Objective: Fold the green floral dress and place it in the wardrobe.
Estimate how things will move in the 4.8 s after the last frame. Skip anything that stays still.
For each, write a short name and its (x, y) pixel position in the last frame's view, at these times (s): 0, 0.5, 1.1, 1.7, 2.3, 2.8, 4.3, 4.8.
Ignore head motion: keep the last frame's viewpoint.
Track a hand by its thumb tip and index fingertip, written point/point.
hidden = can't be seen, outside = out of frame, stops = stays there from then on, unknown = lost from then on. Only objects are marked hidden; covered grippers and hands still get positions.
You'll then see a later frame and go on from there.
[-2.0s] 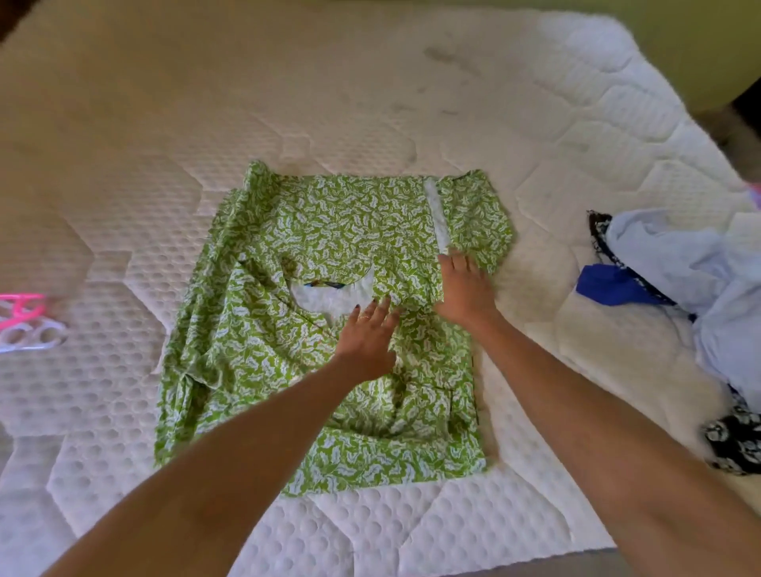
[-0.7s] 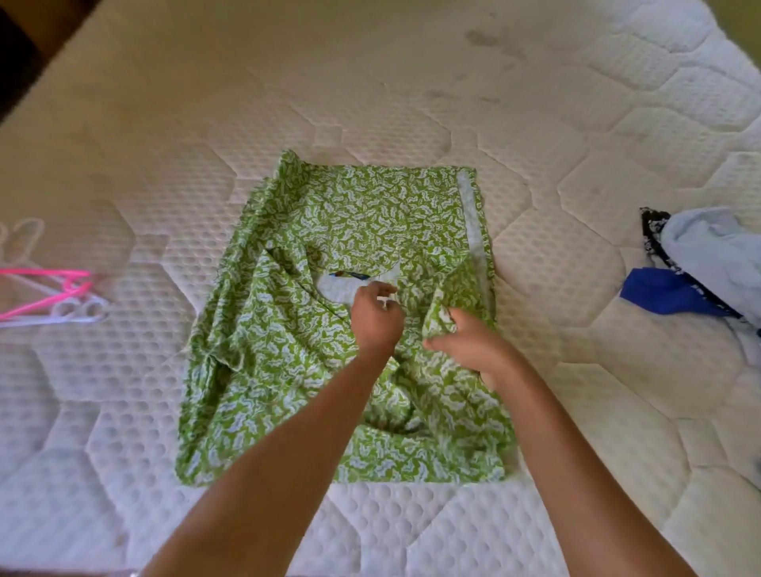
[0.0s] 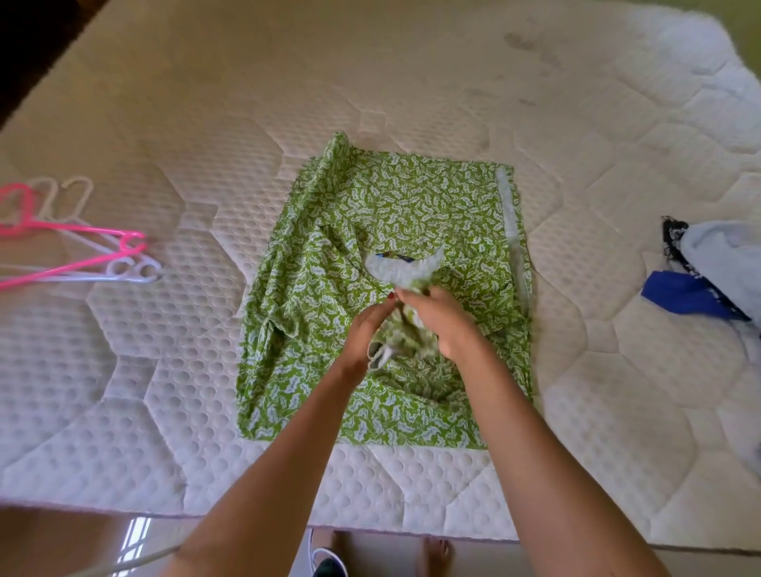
green floral dress: (392, 300) (390, 298) (397, 304) (399, 298) (398, 297) (396, 295) (395, 268) (395, 296)
left hand: (400, 303)/(413, 310) (322, 296)/(334, 299) (393, 334)/(384, 308) (331, 416)/(357, 356) (311, 343)/(332, 331) (335, 414)/(368, 352) (313, 335)/(357, 303) (335, 323)/(339, 309)
right hand: (393, 290)/(396, 300) (328, 293)/(337, 257) (401, 403)/(418, 336) (457, 434)/(436, 376) (477, 352)/(464, 328) (451, 417)/(432, 354) (463, 337)/(439, 320) (455, 344)/(461, 325)

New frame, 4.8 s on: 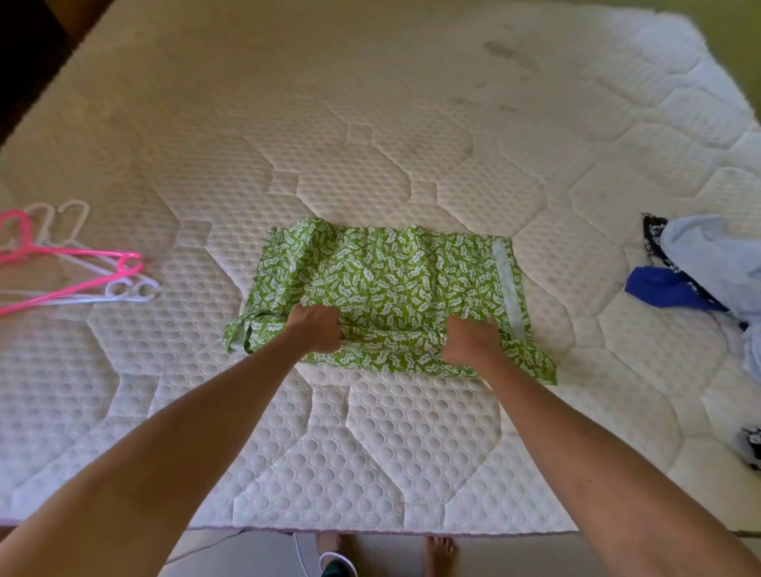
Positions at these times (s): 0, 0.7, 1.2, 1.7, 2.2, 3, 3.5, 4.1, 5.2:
green floral dress: (386, 303) (387, 294) (383, 309) (383, 313) (364, 356) (418, 342) (440, 342) (420, 362) (438, 373)
left hand: (330, 333)/(333, 319) (319, 343)/(331, 304) (359, 342)/(345, 304) (320, 327)/(328, 320) (331, 349)/(312, 332) (326, 342)/(337, 335) (385, 358)/(370, 359) (420, 326)/(397, 344) (453, 382)/(412, 351)
right hand: (446, 348)/(451, 328) (457, 337)/(439, 318) (417, 345)/(434, 317) (445, 327)/(441, 335) (358, 374)/(368, 348) (357, 371)/(356, 359) (399, 345)/(453, 343) (402, 344)/(394, 337) (469, 356)/(481, 387)

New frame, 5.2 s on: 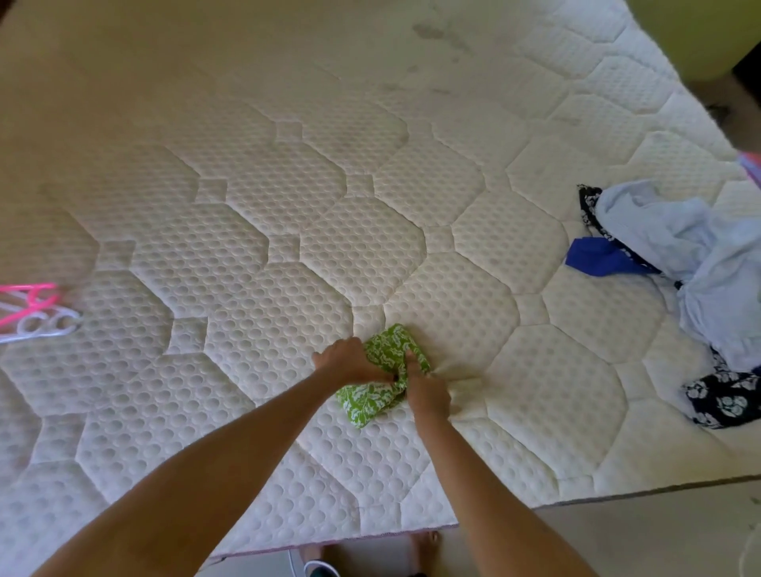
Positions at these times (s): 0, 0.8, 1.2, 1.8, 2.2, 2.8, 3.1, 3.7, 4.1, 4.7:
green floral dress: (383, 371) (287, 275) outside hidden hidden hidden hidden hidden hidden hidden
left hand: (397, 378)/(356, 351) (213, 251)/(243, 266) unknown
right hand: (410, 350)/(430, 378) (308, 196)/(310, 259) unknown

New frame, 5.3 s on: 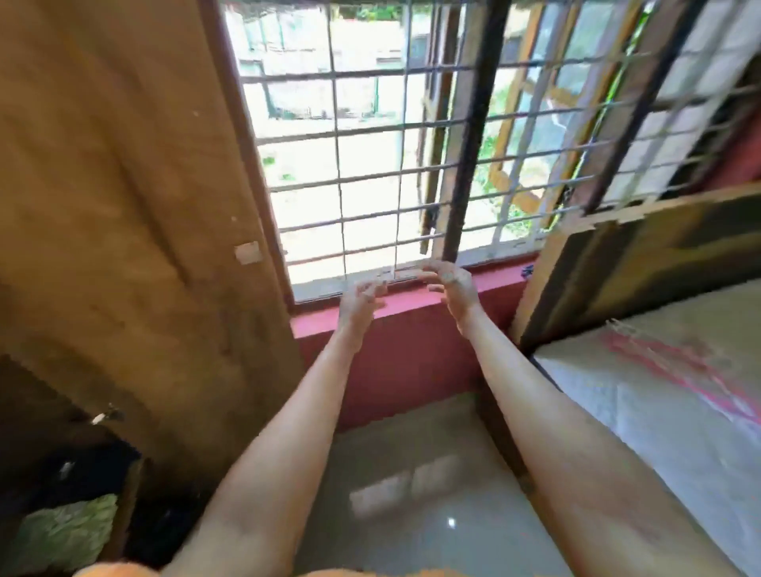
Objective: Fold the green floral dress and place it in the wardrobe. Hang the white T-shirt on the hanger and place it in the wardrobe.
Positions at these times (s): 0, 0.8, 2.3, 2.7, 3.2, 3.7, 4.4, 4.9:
left hand: (378, 285)/(386, 286) outside unknown
right hand: (426, 259)/(417, 268) outside unknown

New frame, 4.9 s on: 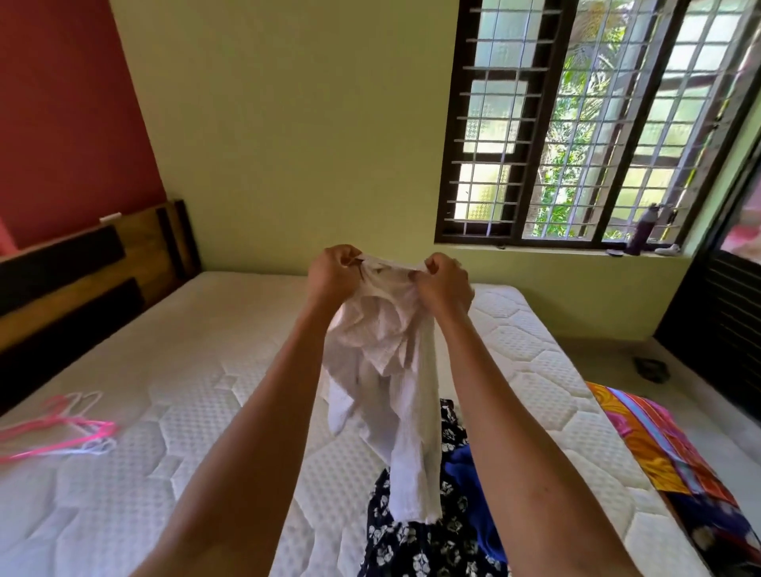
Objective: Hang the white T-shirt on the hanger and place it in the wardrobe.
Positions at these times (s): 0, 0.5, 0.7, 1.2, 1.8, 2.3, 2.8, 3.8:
white T-shirt: (386, 363) (360, 384) (370, 362) (353, 372) (176, 402) (80, 425) (40, 504) (40, 501)
pink plastic hanger: (53, 433) (53, 433) (53, 433) (53, 433) (53, 433) (53, 433) (53, 433) outside
left hand: (349, 262)/(362, 256) (376, 297)/(374, 289) (340, 298)/(341, 301) (245, 287)/(253, 295) (24, 297)/(30, 276) outside outside (0, 449)/(6, 455)
right hand: (416, 272)/(419, 269) (391, 262)/(381, 261) (392, 251)/(384, 256) (403, 261)/(399, 264) (240, 308)/(237, 302) (145, 288)/(139, 283) (76, 383)/(66, 395) (49, 452)/(53, 456)

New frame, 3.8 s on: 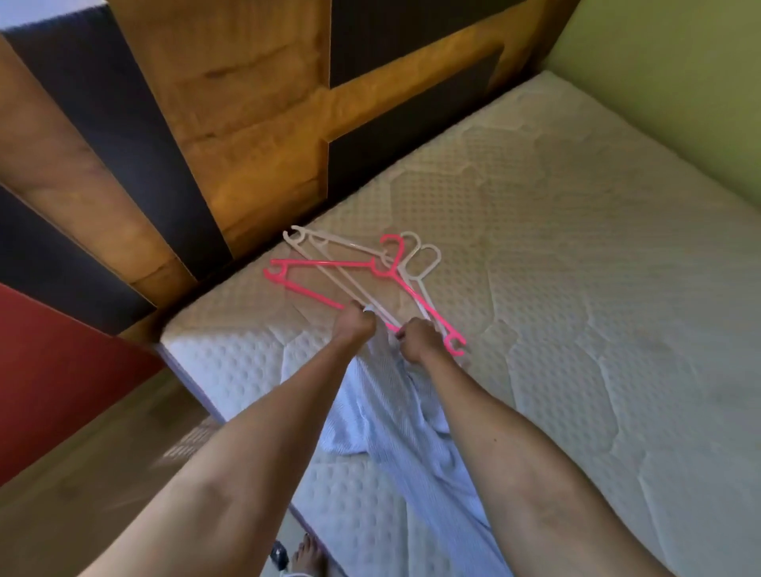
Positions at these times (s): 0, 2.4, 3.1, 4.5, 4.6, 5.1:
white T-shirt: (404, 434) outside outside hidden hidden hidden

